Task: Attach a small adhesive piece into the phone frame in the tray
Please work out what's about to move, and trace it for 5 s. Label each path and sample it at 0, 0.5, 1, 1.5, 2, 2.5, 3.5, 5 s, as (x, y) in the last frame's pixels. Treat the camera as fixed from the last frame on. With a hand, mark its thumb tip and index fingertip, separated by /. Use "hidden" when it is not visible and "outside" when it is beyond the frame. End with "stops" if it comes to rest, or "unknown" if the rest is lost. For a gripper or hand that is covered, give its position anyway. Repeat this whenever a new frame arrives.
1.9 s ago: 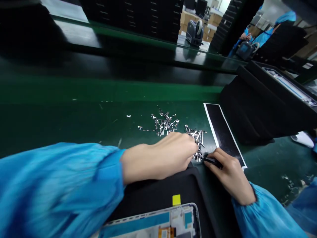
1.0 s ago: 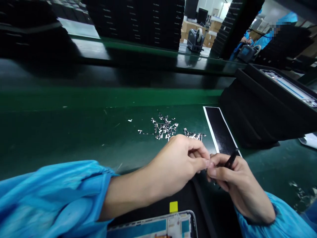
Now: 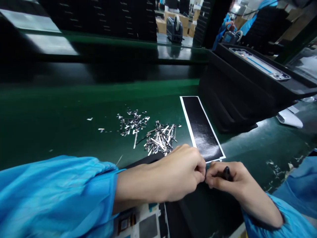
black tweezers: (226, 173) (255, 172) (254, 167) (259, 160) (257, 157) (261, 165) (254, 191) (250, 200)
left hand: (200, 176)/(199, 187) (195, 160)/(196, 163) (205, 168)/(206, 177) (208, 167)/(211, 175) (203, 169)/(211, 173) (207, 175)/(208, 184) (205, 184)/(201, 178) (218, 196)/(219, 217)
right hand: (208, 178)/(211, 186) (236, 175)/(233, 169) (233, 166)/(233, 164) (238, 156)/(240, 157) (237, 154)/(239, 154) (246, 161)/(246, 160) (228, 183)/(230, 183) (227, 198)/(225, 200)

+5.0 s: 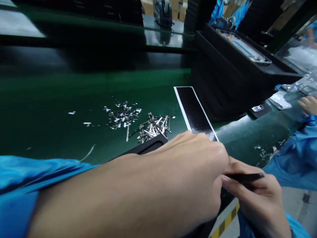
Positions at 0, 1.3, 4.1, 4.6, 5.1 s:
black tweezers: (240, 178) hidden hidden hidden (134, 209)
right hand: (220, 178)/(218, 180) (143, 192)/(152, 210) unknown

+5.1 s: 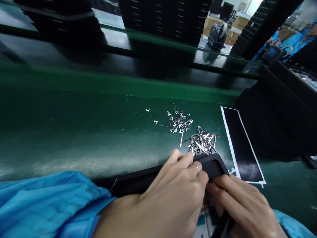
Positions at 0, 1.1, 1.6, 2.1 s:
black tweezers: (222, 225) hidden hidden (224, 216)
left hand: (195, 187)/(199, 193) (198, 186)/(194, 201) (196, 185)/(192, 201) (194, 189)/(190, 206)

